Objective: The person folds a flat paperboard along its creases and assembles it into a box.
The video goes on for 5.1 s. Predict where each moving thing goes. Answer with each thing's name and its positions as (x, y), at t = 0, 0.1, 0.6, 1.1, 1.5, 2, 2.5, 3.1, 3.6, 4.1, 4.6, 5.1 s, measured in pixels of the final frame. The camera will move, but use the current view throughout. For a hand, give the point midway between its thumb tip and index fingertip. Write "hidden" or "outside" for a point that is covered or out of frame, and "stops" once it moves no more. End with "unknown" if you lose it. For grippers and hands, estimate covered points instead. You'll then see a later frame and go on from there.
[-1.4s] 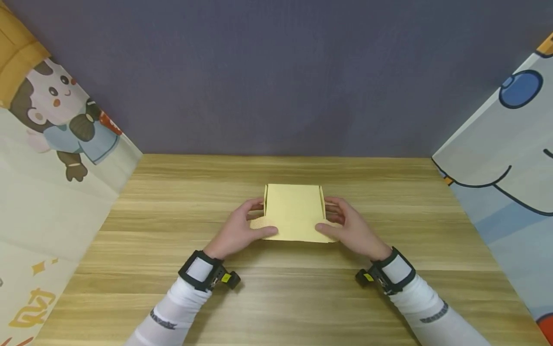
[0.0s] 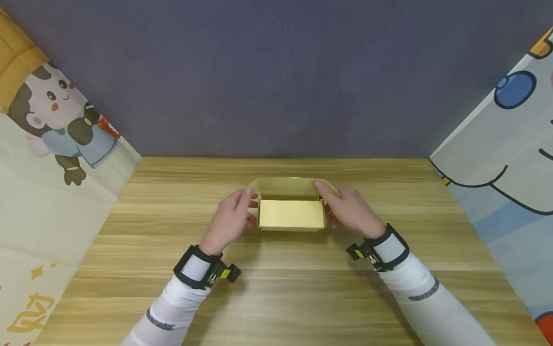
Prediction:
right hand: (324, 198) (323, 196) (327, 187) (327, 196) (325, 198) (324, 191) (327, 184) (325, 188) (324, 191) (323, 192) (324, 192) (324, 199)

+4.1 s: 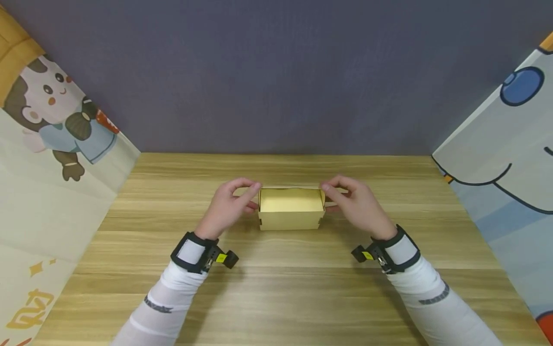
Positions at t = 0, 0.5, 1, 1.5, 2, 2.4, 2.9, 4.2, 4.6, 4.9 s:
small tan cardboard box: (291, 208) (291, 208) (291, 208) (290, 208) (291, 208) (291, 208) (292, 208) (291, 196) (290, 199) (291, 201)
left hand: (262, 187) (261, 189) (262, 199) (262, 204) (263, 205) (263, 205) (264, 203) (265, 195) (266, 199) (266, 200)
right hand: (324, 190) (325, 189) (325, 197) (324, 201) (324, 201) (323, 202) (325, 201) (327, 192) (322, 198) (323, 201)

